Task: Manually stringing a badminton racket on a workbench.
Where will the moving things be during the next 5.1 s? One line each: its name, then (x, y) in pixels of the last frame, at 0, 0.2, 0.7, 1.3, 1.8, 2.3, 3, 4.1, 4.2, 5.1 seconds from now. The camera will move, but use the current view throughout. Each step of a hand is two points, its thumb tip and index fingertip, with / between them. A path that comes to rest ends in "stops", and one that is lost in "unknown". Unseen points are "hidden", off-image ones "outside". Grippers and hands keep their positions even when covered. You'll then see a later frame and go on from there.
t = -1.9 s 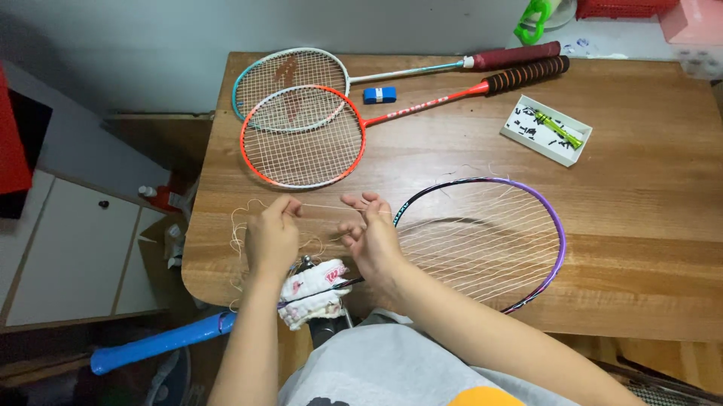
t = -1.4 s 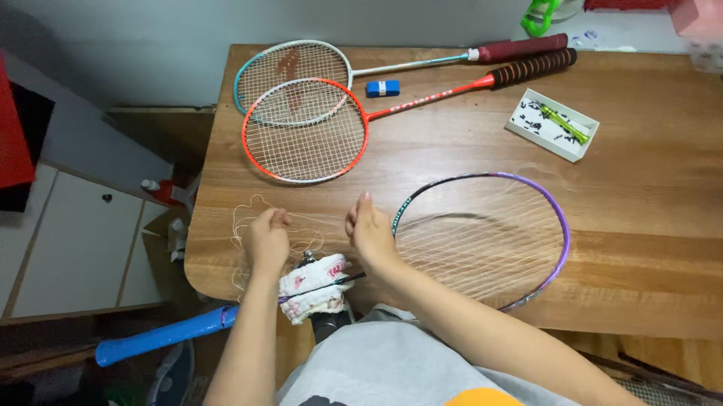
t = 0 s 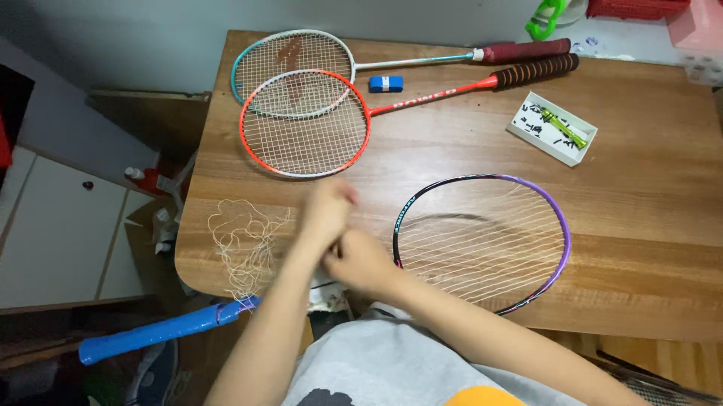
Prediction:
long cream racket string: (254, 242) (275, 247) (251, 236) (270, 247) (268, 251) (292, 246) (373, 258) (406, 227) (409, 227) (441, 219)
left hand: (343, 202)/(355, 200) (247, 185)/(259, 180) (333, 206)/(340, 203) (203, 162)/(229, 178) (336, 225)/(327, 223) (400, 223)/(403, 215) (581, 246)/(586, 244) (622, 192)/(625, 202) (619, 192)/(621, 201) (688, 217)/(706, 220)
right hand: (327, 255)/(327, 250) (361, 195)/(357, 187) (327, 265)/(314, 260) (374, 235)/(361, 201) (528, 190)/(532, 183) (543, 178)/(532, 189) (561, 202)/(579, 203) (700, 170)/(693, 182) (720, 178)/(710, 190) outside/(690, 197)

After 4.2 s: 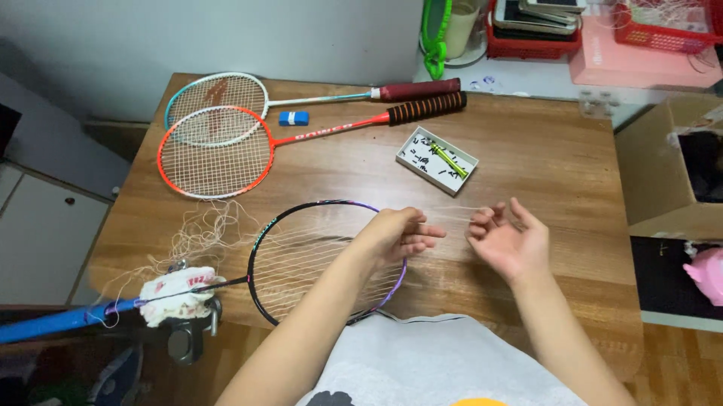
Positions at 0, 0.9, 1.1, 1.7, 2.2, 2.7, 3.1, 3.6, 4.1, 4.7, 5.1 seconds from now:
long cream racket string: (206, 235) (217, 227) (216, 230) (198, 231) (199, 228) (202, 228) (539, 285) (548, 293) (561, 291) (560, 290) (553, 281)
left hand: (420, 211)/(428, 220) (459, 233)/(474, 237) (489, 327)/(494, 337) (493, 281)/(507, 284) (405, 192)/(414, 187) (499, 323)/(519, 321) (455, 236)/(466, 229) (428, 224)/(443, 212) (487, 342)/(504, 348) (474, 299)/(488, 303) (442, 221)/(453, 221)
right hand: (513, 200)/(504, 210) (503, 206)/(474, 216) (441, 219)/(427, 238) (515, 201)/(504, 219) (672, 210)/(642, 218) (479, 232)/(461, 219) (618, 212)/(616, 221) (623, 185)/(606, 190) (436, 242)/(433, 246) (517, 218)/(507, 206) (594, 221)/(592, 198)

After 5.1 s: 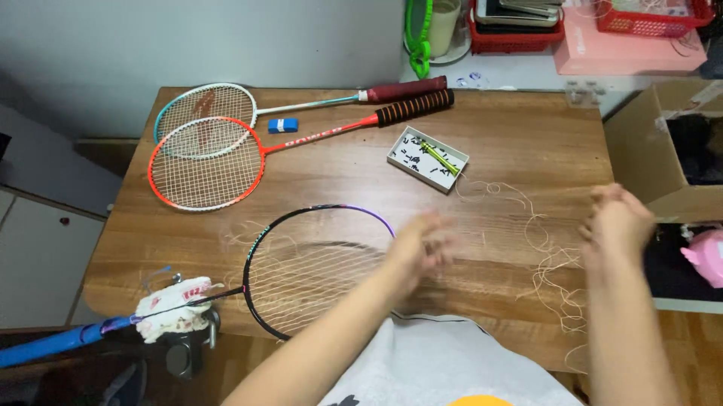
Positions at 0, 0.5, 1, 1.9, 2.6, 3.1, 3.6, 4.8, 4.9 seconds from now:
long cream racket string: (551, 271) (551, 258) (550, 259) (541, 253) (545, 251) (543, 251) (545, 245) (513, 242) (520, 247)
left hand: (437, 217)/(448, 217) (459, 297)/(468, 299) (468, 311)/(478, 302) (448, 292)/(453, 289) (469, 316)/(473, 318) (426, 240)/(424, 226) (488, 304)/(498, 307) (428, 225)/(430, 216) (406, 211)/(421, 201)
right hand: (588, 209)/(584, 185) (439, 210)/(426, 215) (455, 224)/(444, 213) (404, 238)/(408, 241) (435, 225)/(426, 226) (601, 207)/(612, 198) (459, 222)/(444, 208) (508, 201)/(509, 200) (571, 202)/(566, 194)

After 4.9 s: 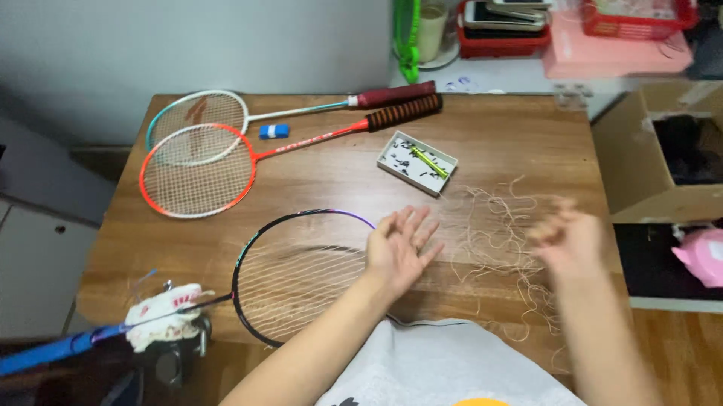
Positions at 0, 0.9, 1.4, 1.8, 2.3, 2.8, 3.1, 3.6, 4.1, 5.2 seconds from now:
long cream racket string: (511, 254) (523, 260) (520, 260) (530, 279) (483, 260) (457, 272) (453, 271) (448, 274) (439, 280) (364, 266)
left hand: (397, 215)/(413, 206) (433, 306)/(439, 292) (422, 303)/(431, 292) (362, 223)/(372, 202) (233, 256)/(236, 249) (233, 258)/(243, 253) (233, 261)/(245, 257) (217, 251)/(219, 257) (178, 262)/(215, 243) (133, 288)/(162, 289)
right hand: (561, 210)/(557, 202) (372, 232)/(384, 229) (425, 217)/(414, 206) (623, 276)/(615, 280) (461, 261)/(502, 269) (331, 266)/(362, 244) (334, 276)/(363, 255) (325, 287)/(353, 264) (251, 284)/(262, 258) (225, 243)/(217, 241)

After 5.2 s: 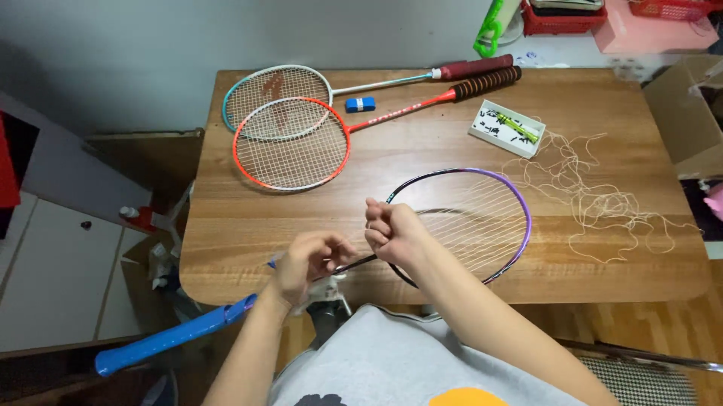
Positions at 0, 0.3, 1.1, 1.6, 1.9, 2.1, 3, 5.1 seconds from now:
long cream racket string: (587, 197) (578, 196) (541, 180) (531, 174) (526, 165) (514, 157) (503, 161) (296, 214)
left hand: (327, 247)/(348, 247) (314, 204)/(351, 229) (300, 201)/(311, 204) (159, 186)/(172, 182) (57, 234)/(71, 230) (200, 200)/(205, 193) (273, 214)/(289, 218) (260, 216)/(276, 230)
right hand: (375, 205)/(368, 204) (287, 276)/(286, 292) (302, 231)/(305, 243) (317, 214)/(313, 232) (348, 183)/(336, 182) (274, 250)/(267, 256) (267, 274)/(273, 290) unknown

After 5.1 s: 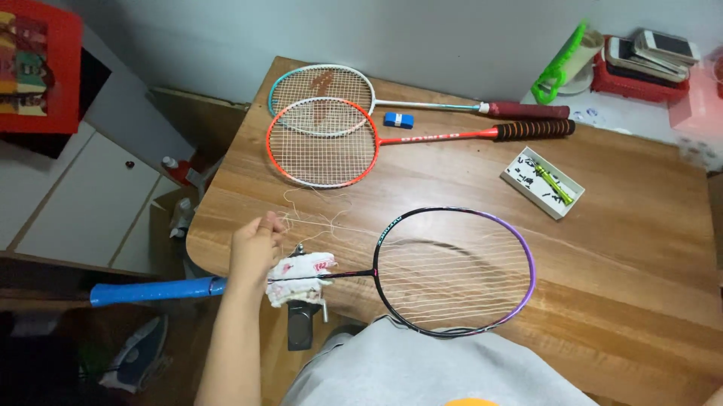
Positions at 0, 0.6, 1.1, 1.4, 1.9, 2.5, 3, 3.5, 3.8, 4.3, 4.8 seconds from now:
long cream racket string: (305, 220) (258, 221) (309, 211) (308, 227) (286, 214) (268, 217) (263, 218) (267, 216) (278, 221) (262, 221) (272, 212)
left hand: (271, 213)/(282, 230) (128, 207)/(155, 220) (329, 236)/(335, 245) (282, 228)/(295, 216) (240, 208)/(246, 202) (104, 184)/(111, 180) (309, 235)/(324, 227) (322, 234)/(333, 229) (243, 214)/(255, 204) (372, 222)/(364, 225) (367, 245)/(367, 252)

